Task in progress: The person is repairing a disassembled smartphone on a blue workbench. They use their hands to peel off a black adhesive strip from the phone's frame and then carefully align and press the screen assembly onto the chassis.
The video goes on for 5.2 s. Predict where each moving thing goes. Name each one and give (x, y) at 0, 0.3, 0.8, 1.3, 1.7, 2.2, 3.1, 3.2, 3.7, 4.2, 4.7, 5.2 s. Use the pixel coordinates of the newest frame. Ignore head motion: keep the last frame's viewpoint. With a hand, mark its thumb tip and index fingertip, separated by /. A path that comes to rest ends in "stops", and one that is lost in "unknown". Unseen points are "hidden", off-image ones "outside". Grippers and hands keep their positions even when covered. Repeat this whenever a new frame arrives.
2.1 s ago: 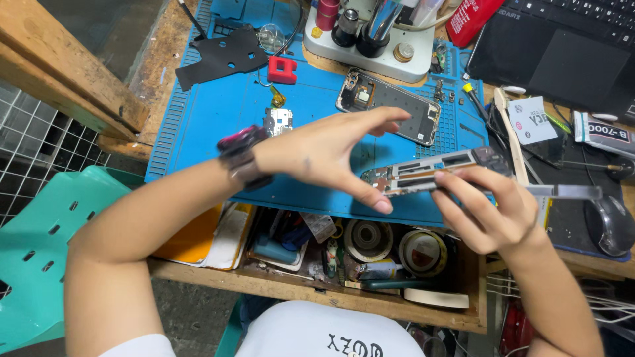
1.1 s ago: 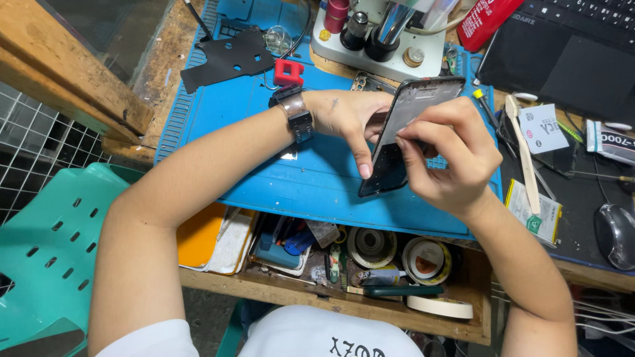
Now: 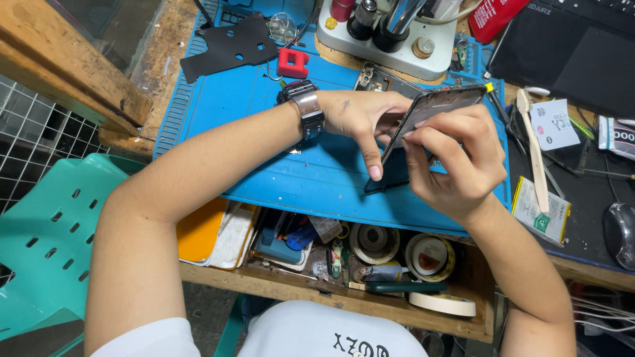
black and silver phone midframe: (417, 131) (417, 133) (419, 131) (402, 163) (366, 194) (367, 198) stops
flat metal pry tool: hidden hidden (484, 155) (481, 165) (480, 171) (465, 163) (461, 173) (461, 178) (465, 172) (461, 171) (458, 179) (466, 177)
left hand: (375, 178)/(432, 139) (374, 180)/(426, 146) (372, 183)/(426, 147) (390, 156)/(441, 126) (368, 209)/(377, 167) (371, 245)/(373, 190) (366, 213)/(372, 200) (364, 214)/(369, 200) (365, 219)/(371, 200) (365, 222)/(371, 199) (365, 219)/(370, 198) (367, 224)/(370, 199)
right hand: (409, 131)/(415, 133) (405, 135)/(409, 139) (394, 155)/(396, 156) (449, 133)/(451, 125) (394, 163)/(394, 155) (389, 166)/(384, 155) (384, 167)/(382, 156) (382, 175)/(380, 160) (386, 159)/(386, 153) (385, 159)/(384, 152) (384, 171)/(380, 157) (387, 161)/(389, 156)

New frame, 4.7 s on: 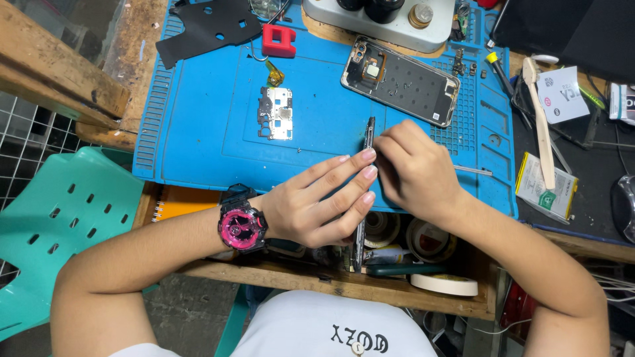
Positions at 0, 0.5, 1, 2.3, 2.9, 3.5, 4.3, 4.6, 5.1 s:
flat metal pry tool: (458, 168) (467, 165) (460, 163) (458, 178) (460, 178) (455, 179) (472, 184) (456, 175) (453, 178)
left hand: (358, 214)/(363, 192) (360, 219)/(363, 193) (360, 219)/(363, 193) (360, 230)/(364, 195) (363, 228)/(363, 193) (361, 228)/(363, 193) (363, 229)/(363, 194) (360, 233)/(363, 195) (358, 235)/(361, 196)
right hand: (379, 160)/(375, 145) (383, 149)/(384, 144) (378, 148)/(379, 144) (378, 161)/(375, 152) (378, 159)/(377, 152) (375, 164)/(371, 154) (387, 168)/(389, 162) (376, 158)/(376, 150) (375, 160)/(373, 151)

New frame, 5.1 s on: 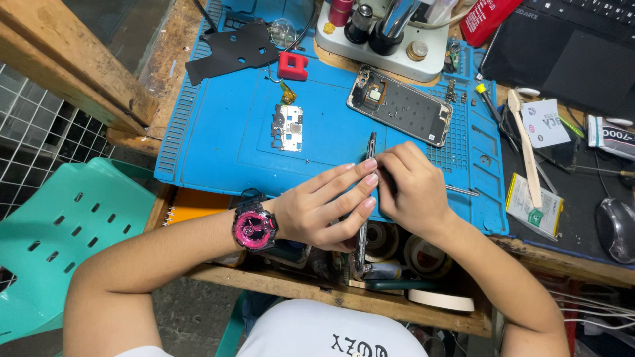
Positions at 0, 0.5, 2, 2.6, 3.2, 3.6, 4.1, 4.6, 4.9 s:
flat metal pry tool: (450, 188) (451, 207) (470, 229) (454, 185) (464, 180) (456, 186) (455, 182) (452, 231) (461, 192)
right hand: (378, 172)/(377, 163) (380, 198)/(376, 185) (386, 232)/(386, 227) (381, 169)/(380, 162) (386, 166)/(387, 159) (383, 177)/(379, 164) (382, 167)/(381, 157) (378, 229)/(369, 217) (383, 179)/(383, 170)

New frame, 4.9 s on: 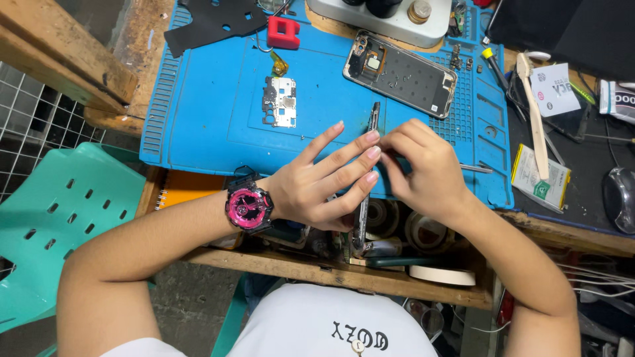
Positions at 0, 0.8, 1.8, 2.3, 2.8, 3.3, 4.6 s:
black and silver phone midframe: (367, 179) (367, 179) (369, 179) (368, 179) (367, 179) (364, 166) (355, 130)
flat metal pry tool: (464, 167) (455, 210) (458, 180) (457, 182) (454, 210) (424, 174) (451, 144)
left hand: (365, 214)/(370, 177) (364, 214)/(367, 178) (367, 215)/(369, 177) (369, 215)/(369, 178) (365, 213)/(369, 179) (368, 210)/(382, 209) (353, 205)/(355, 142)
right hand: (382, 155)/(382, 145) (376, 212)/(371, 199) (379, 174)/(378, 163) (378, 175)/(378, 164) (373, 206)/(372, 199) (416, 179)/(417, 169) (376, 137)/(367, 124)

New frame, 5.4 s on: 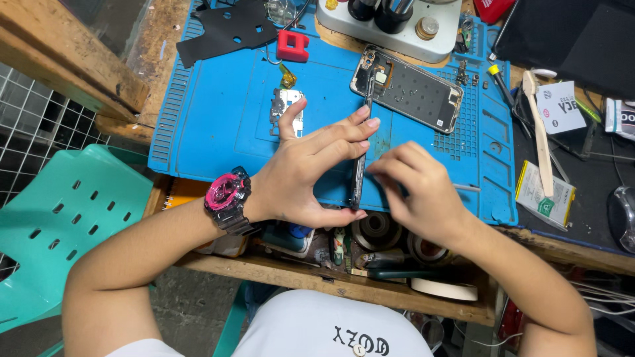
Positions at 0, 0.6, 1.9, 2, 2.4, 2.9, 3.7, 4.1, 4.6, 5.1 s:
flat metal pry tool: (458, 186) (450, 212) (457, 151) (453, 152) (453, 152) (453, 153) (450, 181) (445, 213) (453, 163) (453, 164)
right hand: (382, 183)/(371, 172) (382, 212)/(364, 198) (376, 144)/(380, 137) (375, 147)/(377, 137) (376, 142)/(378, 134) (375, 142)/(379, 134) (371, 168)/(370, 160) (365, 210)/(363, 202) (373, 151)/(375, 143) (373, 149)/(376, 141)

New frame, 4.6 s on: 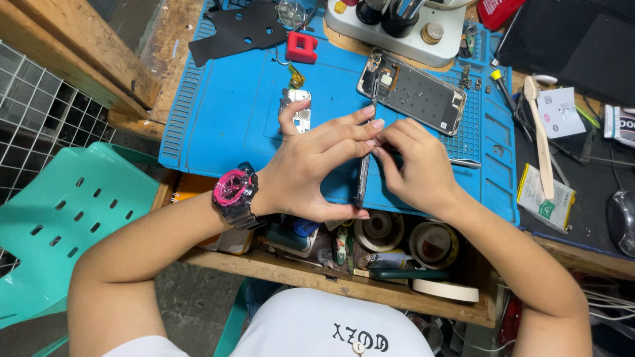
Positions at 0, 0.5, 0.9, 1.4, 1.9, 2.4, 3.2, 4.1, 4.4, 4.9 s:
flat metal pry tool: (454, 162) (454, 163) (452, 164) (449, 191) (454, 198) (456, 153) (449, 206) (448, 200) (456, 206) (449, 207)
right hand: (377, 150)/(379, 142) (377, 147)/(380, 140) (375, 147)/(379, 141) (373, 180)/(372, 172) (376, 203)/(375, 197) (381, 138)/(385, 129) (374, 205)/(371, 197) (373, 194)/(369, 185) (374, 206)/(375, 200) (377, 203)/(371, 190)

